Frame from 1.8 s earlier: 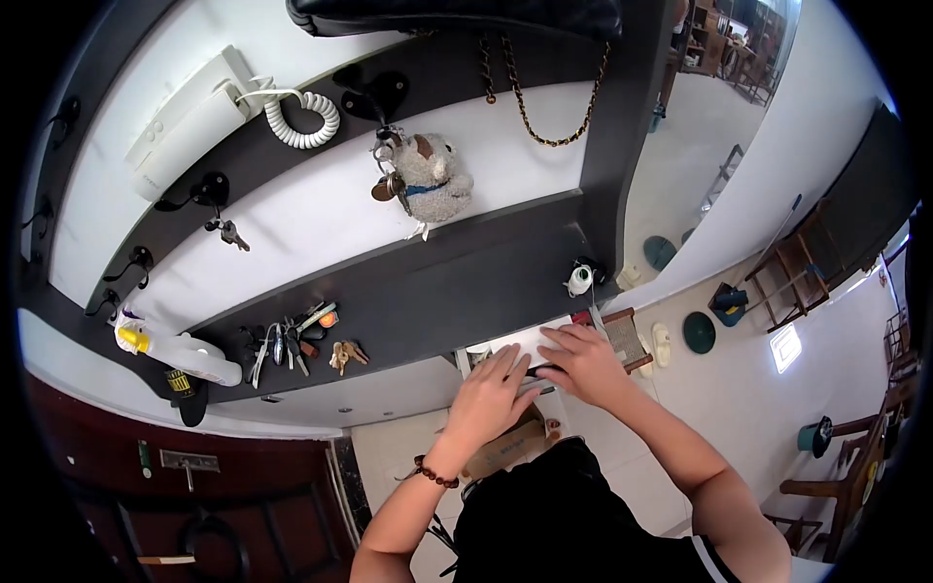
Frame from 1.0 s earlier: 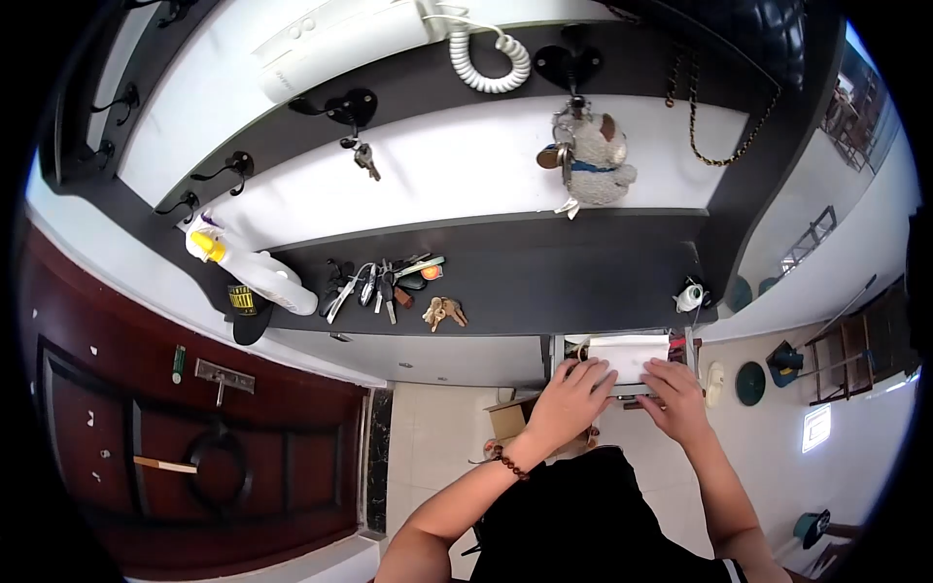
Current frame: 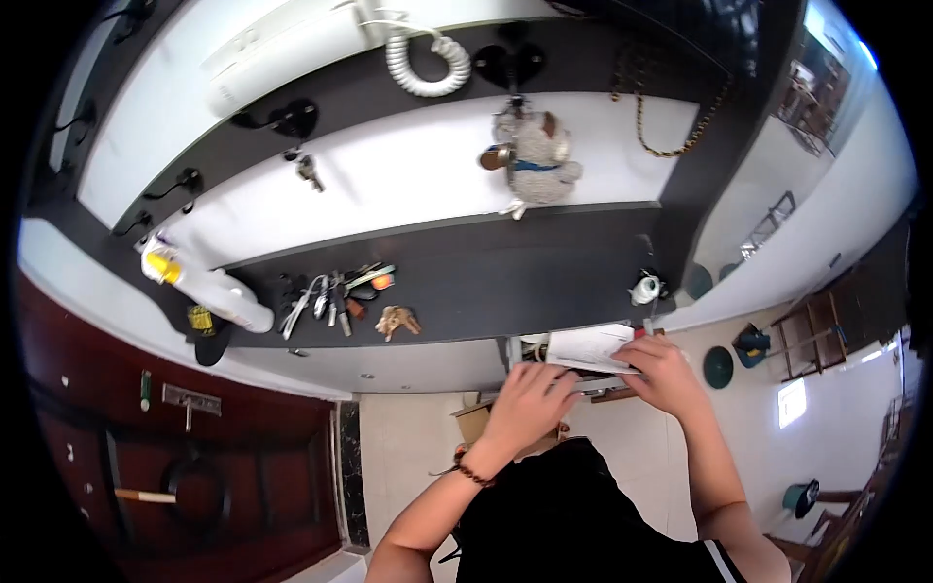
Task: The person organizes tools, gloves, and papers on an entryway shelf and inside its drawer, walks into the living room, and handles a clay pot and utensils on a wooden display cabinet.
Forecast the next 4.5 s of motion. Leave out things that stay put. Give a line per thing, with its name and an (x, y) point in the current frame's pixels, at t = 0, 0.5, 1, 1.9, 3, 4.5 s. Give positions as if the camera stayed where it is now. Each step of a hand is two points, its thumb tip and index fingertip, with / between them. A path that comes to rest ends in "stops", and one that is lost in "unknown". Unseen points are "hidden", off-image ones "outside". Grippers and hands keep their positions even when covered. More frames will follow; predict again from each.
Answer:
white folded paper: (590, 348) (600, 340) (607, 368) (592, 343) (574, 347) (574, 347)
white thread spool: (646, 289) (646, 289) (646, 289) (646, 289) (661, 315) (657, 346)
black thread spool with green core: (659, 284) (659, 284) (659, 284) (659, 284) (659, 284) (667, 322)
left hand: (579, 394)/(576, 371) (559, 339)/(550, 330) (613, 398)/(607, 359) (583, 359)/(572, 325) (581, 394)/(582, 364) (592, 391)/(589, 362)
right hand: (625, 371)/(620, 356) (640, 338)/(637, 327) (632, 388)/(632, 370) (615, 355)/(616, 332) (659, 316)/(662, 289) (660, 345)/(659, 310)

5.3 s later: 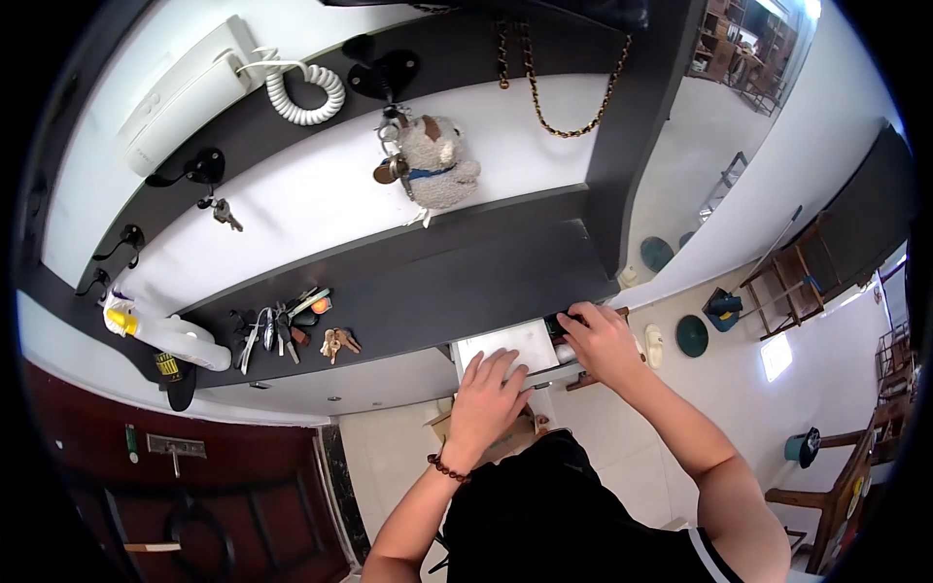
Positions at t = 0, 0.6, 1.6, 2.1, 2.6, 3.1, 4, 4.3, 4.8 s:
gray cabinet drawer: (542, 377) (542, 377) (542, 376) (534, 347) (532, 332) stops
bunch of brass keys: (338, 343) (338, 343) (338, 343) (338, 343) (338, 343) (338, 343) (361, 345) (377, 353) (395, 351)
left hand: (530, 386)/(522, 366) (529, 386)/(521, 367) (474, 397)/(457, 384) (458, 371)/(431, 355) (444, 351)/(429, 336) (419, 360)/(401, 351) (347, 348)/(339, 334) (371, 355)/(366, 337) (392, 367)/(386, 346)
right hand: (571, 334)/(564, 316) (591, 342)/(588, 325) (600, 371)/(611, 337) (599, 338)/(620, 297) (596, 307)/(614, 277) (603, 309)/(618, 282) (449, 354)/(447, 336) (387, 356)/(380, 329) (402, 345)/(387, 331)

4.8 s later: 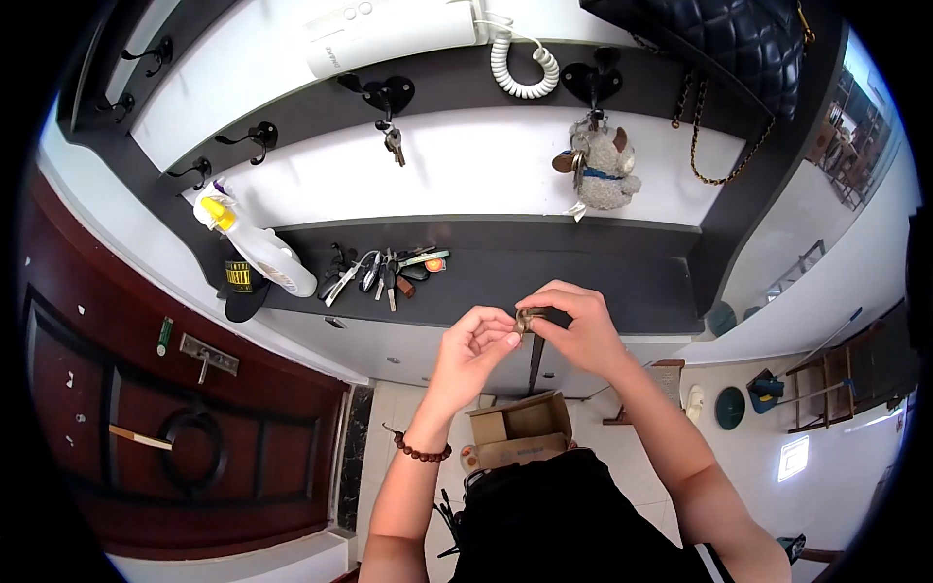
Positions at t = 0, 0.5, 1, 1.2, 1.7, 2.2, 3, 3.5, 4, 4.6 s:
bunch of brass keys: (526, 319) (530, 303) (515, 264) (484, 273) (484, 273) (484, 273) (484, 273) hidden hidden hidden
left hand: (515, 334)/(513, 314) (519, 306)/(519, 287) (517, 273)/(512, 253) (469, 292)/(463, 278) (323, 311)/(319, 307) (414, 366)/(402, 347) (649, 449)/(642, 442) unknown
right hand: (532, 316)/(523, 300) (540, 293)/(534, 277) (520, 261)/(519, 249) (525, 265)/(523, 251) (555, 328)/(557, 310) (620, 421)/(634, 402) (741, 537)/(748, 529) unknown

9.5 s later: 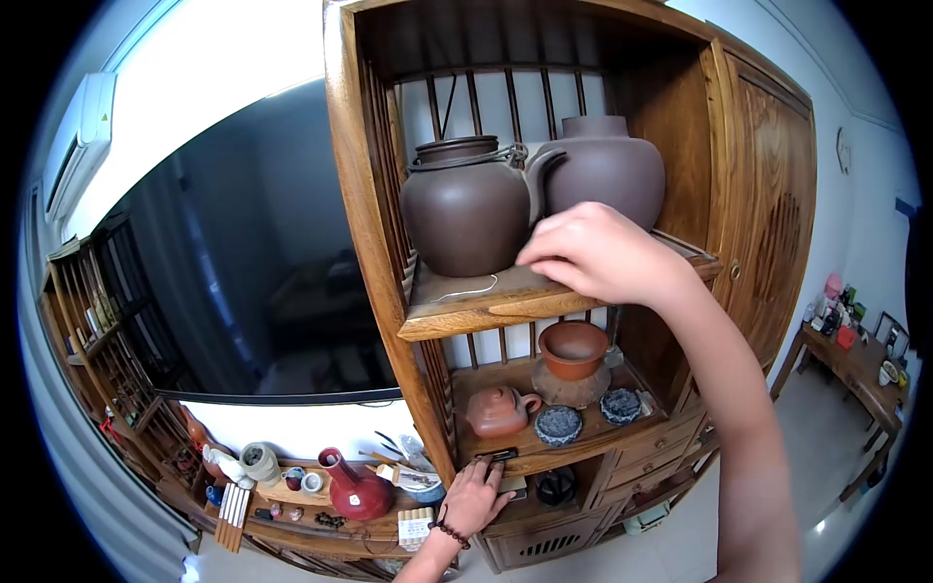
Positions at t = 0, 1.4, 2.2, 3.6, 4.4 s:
short white string: (469, 291) (432, 468) (399, 519) (490, 493) hidden
left hand: (513, 490)/(499, 460) (450, 481)/(454, 465) (408, 523)/(406, 521) (489, 521)/(493, 511) (753, 545)/(753, 549)
right hand: (541, 261)/(531, 257) (474, 504)/(473, 494) (441, 530)/(441, 526) (509, 516)/(508, 516) (761, 546)/(763, 540)

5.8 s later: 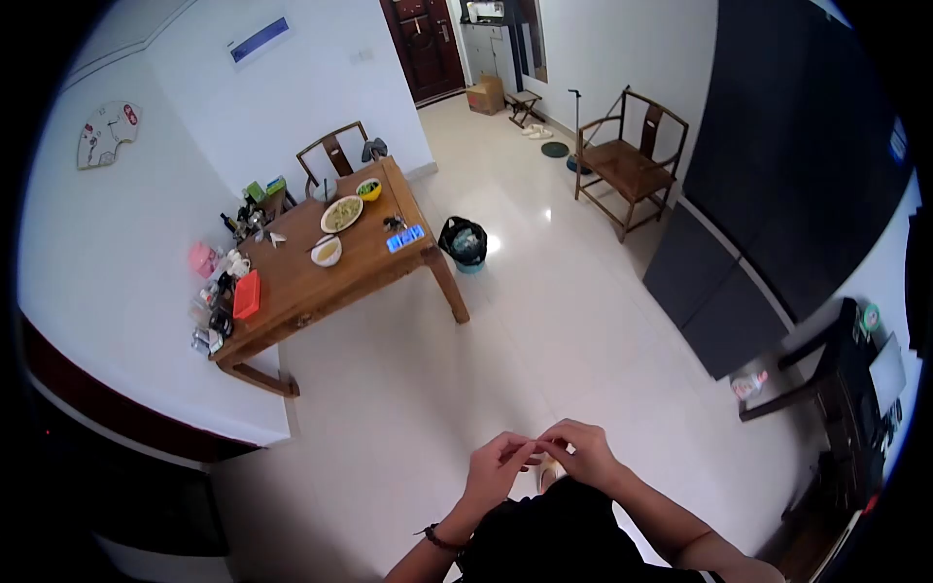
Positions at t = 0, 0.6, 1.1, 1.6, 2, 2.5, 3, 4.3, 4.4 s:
left hand: (524, 448)/(529, 449) (464, 207)/(463, 212) (432, 188)/(432, 196) (443, 194)/(444, 201) (506, 300)/(508, 310) (607, 409)/(608, 410) (674, 417)/(673, 411) outside outside
right hand: (538, 453)/(539, 447) (473, 204)/(474, 204) (461, 180)/(461, 180) (494, 217)/(500, 218) (468, 258)/(470, 260) (475, 352)/(476, 352) (489, 528)/(489, 524) unknown

